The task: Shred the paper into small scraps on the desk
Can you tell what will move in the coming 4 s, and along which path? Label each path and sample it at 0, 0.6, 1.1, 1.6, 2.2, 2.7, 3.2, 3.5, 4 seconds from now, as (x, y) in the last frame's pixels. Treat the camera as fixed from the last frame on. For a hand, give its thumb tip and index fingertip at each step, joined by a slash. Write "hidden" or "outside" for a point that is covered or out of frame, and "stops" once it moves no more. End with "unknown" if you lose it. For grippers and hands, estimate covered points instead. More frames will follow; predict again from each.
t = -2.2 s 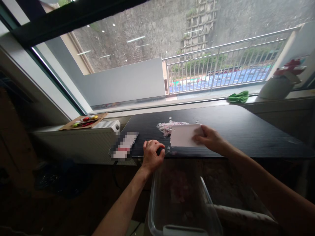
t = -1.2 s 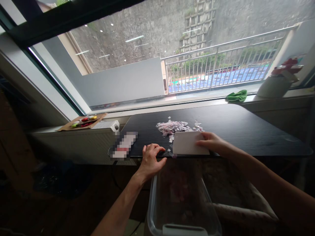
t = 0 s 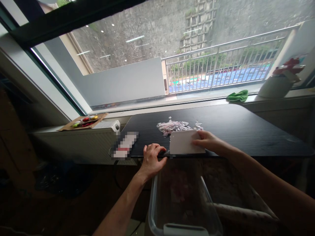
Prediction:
white rectangular scraper card: (187, 142) (188, 137) (188, 141) (188, 142) (189, 141) (186, 144) (191, 135) (191, 130) (188, 132)
left hand: (164, 157)/(165, 152) (164, 158)/(166, 152) (164, 157)/(166, 152) (164, 157)/(166, 152) (165, 157)/(166, 151) (165, 157)/(166, 151) (161, 154)/(163, 148) (157, 142)/(159, 140) (156, 141)/(158, 141)
right hand: (191, 143)/(190, 139) (193, 139)/(193, 135) (192, 142)/(193, 138) (193, 143)/(192, 139) (194, 142)/(195, 139) (192, 145)/(191, 142) (198, 136)/(197, 132) (195, 131)/(197, 128) (194, 132)/(194, 129)

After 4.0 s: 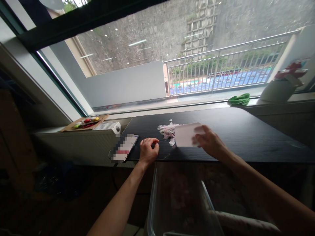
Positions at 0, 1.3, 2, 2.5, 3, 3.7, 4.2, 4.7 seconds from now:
white rectangular scraper card: (189, 135) (192, 134) (205, 132) (215, 132) (226, 135) (226, 142) (234, 147) (199, 133)
right hand: (195, 136)/(195, 132) (199, 135)/(195, 130) (213, 133)/(210, 129) (225, 132)/(224, 128) (235, 137)/(234, 131) (233, 144)/(232, 140) (242, 148)/(238, 143) (204, 134)/(208, 131)

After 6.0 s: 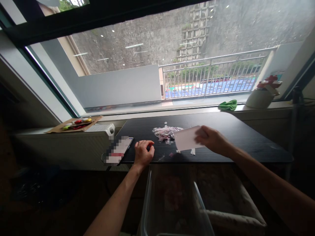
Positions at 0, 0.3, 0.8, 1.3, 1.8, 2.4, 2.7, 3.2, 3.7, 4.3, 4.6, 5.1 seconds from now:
white rectangular scraper card: (188, 138) (205, 137) (197, 137) (209, 141) (227, 144) (231, 149) (226, 146) (225, 149) (220, 151) (186, 147) (186, 149) (187, 155)
left hand: (151, 146)/(154, 145) (151, 146)/(153, 145) (151, 146)/(153, 145) (152, 146)/(153, 145) (152, 146)/(153, 145) (151, 146)/(153, 145) (152, 146)/(153, 145) (152, 146)/(153, 145) (151, 146)/(153, 145) (161, 154)/(160, 149) (163, 155)/(161, 149) (164, 156)/(161, 150)
right hand: (197, 137)/(200, 137) (216, 137)/(220, 136) (203, 138)/(204, 134) (216, 141)/(214, 137) (235, 145)/(236, 142) (239, 151)/(237, 147) (233, 149)/(233, 145) (232, 151)/(232, 147) (227, 151)/(225, 147) (192, 148)/(192, 145) (192, 150)/(193, 148) (193, 155)/(193, 152)

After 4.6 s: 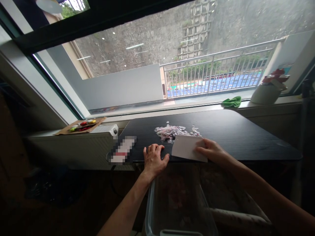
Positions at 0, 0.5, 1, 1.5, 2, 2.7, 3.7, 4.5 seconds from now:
white rectangular scraper card: (189, 148) (190, 154) (192, 133) (184, 135) (189, 136) (192, 132) (187, 142) (184, 145)
left hand: (166, 155)/(164, 148) (166, 155)/(164, 149) (153, 145)/(155, 144) stops
right hand: (195, 149)/(196, 147) (196, 154)/(196, 151) (198, 135)/(199, 133) (189, 137)/(191, 136) (196, 137)/(197, 136) (198, 134)/(200, 132) (193, 141)/(195, 130) (189, 144)/(189, 133)

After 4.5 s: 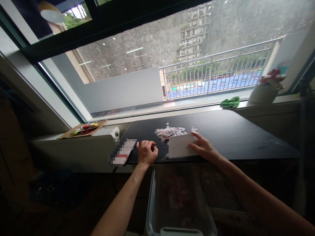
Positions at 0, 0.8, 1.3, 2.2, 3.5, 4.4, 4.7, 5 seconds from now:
white rectangular scraper card: (183, 146) (184, 142) (183, 144) (185, 136) (183, 138) (201, 138) (197, 141) (209, 141)
right hand: (188, 145)/(188, 133) (190, 141)/(192, 131) (188, 143)/(187, 133) (190, 139)/(194, 127) (189, 141)/(189, 133) (210, 137)/(207, 131) (206, 140)/(202, 133) (219, 138)/(215, 133)

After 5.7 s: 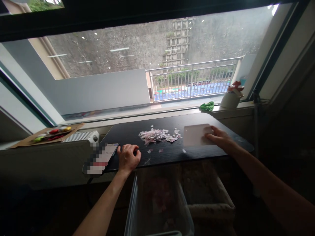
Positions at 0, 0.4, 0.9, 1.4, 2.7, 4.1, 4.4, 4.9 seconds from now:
white rectangular scraper card: (198, 135) (195, 140) (196, 145) (191, 138) (167, 143) (170, 140) stops
left hand: (138, 150)/(139, 150) (138, 150)/(139, 150) (138, 150)/(138, 150) (138, 150)/(139, 150) (138, 151)/(139, 150) (153, 156)/(154, 159) (152, 157)/(153, 161) (151, 157)/(154, 156)
right hand: (204, 135)/(203, 131) (200, 140)/(199, 137) (201, 146)/(199, 143) (195, 140)/(195, 135) (172, 142)/(172, 138) (177, 141)/(177, 139) stops

